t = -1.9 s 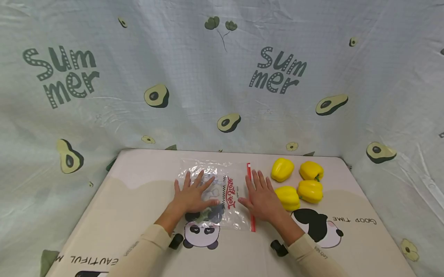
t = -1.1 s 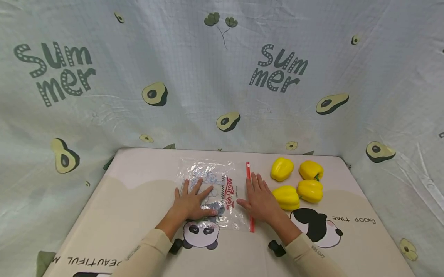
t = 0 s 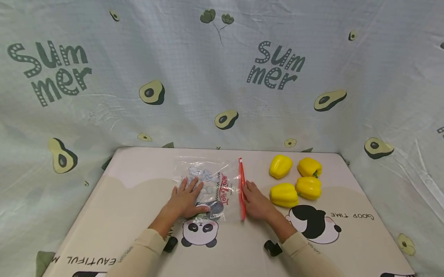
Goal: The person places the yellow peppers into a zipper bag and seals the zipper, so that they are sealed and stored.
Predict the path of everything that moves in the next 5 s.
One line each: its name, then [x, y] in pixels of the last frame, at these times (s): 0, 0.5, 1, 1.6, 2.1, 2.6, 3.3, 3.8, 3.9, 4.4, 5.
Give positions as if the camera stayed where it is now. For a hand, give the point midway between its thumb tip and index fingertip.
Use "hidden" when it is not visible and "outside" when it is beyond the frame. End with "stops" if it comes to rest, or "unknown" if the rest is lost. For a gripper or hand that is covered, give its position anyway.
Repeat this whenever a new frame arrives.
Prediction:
right hand: [239, 192] [235, 198] stops

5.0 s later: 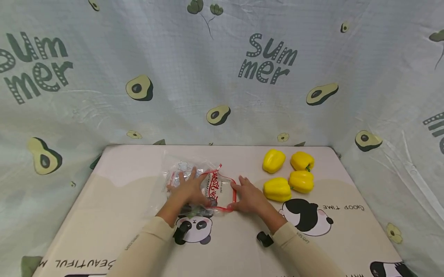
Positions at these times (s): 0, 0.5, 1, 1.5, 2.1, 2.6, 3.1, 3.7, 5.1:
yellow bell pepper: [277, 189] [277, 189] [277, 189] [277, 189] [277, 189] [277, 189] [277, 189] [277, 189] [266, 186]
right hand: [227, 195] [226, 195] [229, 190] [237, 184] [251, 181] [264, 180] [277, 182] [276, 186] [265, 184]

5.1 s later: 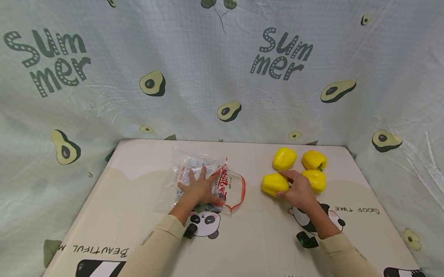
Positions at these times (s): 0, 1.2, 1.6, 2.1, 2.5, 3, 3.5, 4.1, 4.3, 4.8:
yellow bell pepper: [275, 185] [258, 183] [250, 183] [239, 184] [232, 183] [226, 179] [225, 181] [224, 176] stops
right hand: [275, 183] [257, 181] [249, 181] [239, 181] [231, 182] [224, 178] [224, 178] [221, 176] [222, 174] [226, 178]

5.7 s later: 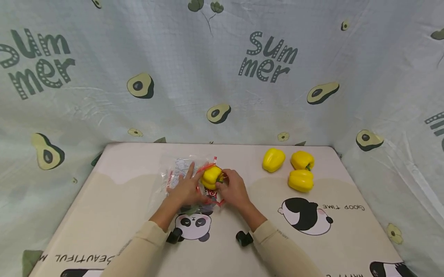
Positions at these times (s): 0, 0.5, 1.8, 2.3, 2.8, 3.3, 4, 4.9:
yellow bell pepper: [212, 178] [209, 175] [202, 172] [199, 170] stops
right hand: [216, 178] [212, 177] [207, 174] [206, 172] [205, 172] [208, 171] [233, 164] [254, 162]

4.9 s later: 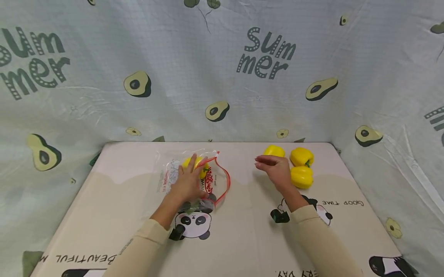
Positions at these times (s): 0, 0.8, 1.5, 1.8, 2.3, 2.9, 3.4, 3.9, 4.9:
yellow bell pepper: [301, 177] [301, 177] [301, 177] [300, 177] [300, 177] [297, 178] [293, 178] [290, 178] [277, 179]
right hand: [254, 160] [276, 161] [305, 162] [302, 169] [300, 174] [298, 174] [294, 175] [290, 175] [277, 176]

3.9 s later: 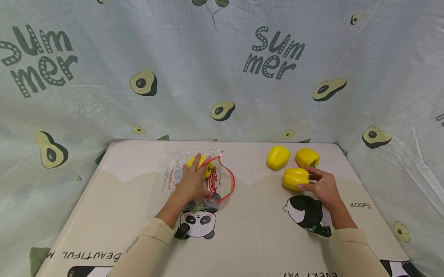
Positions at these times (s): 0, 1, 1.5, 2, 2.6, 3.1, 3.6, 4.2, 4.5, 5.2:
yellow bell pepper: [296, 179] [283, 180] [277, 181] [270, 181] [260, 181] [247, 180] [232, 180] [222, 179] [221, 176] [220, 174]
right hand: [296, 176] [283, 177] [278, 178] [271, 177] [260, 177] [247, 177] [231, 176] [221, 175] stops

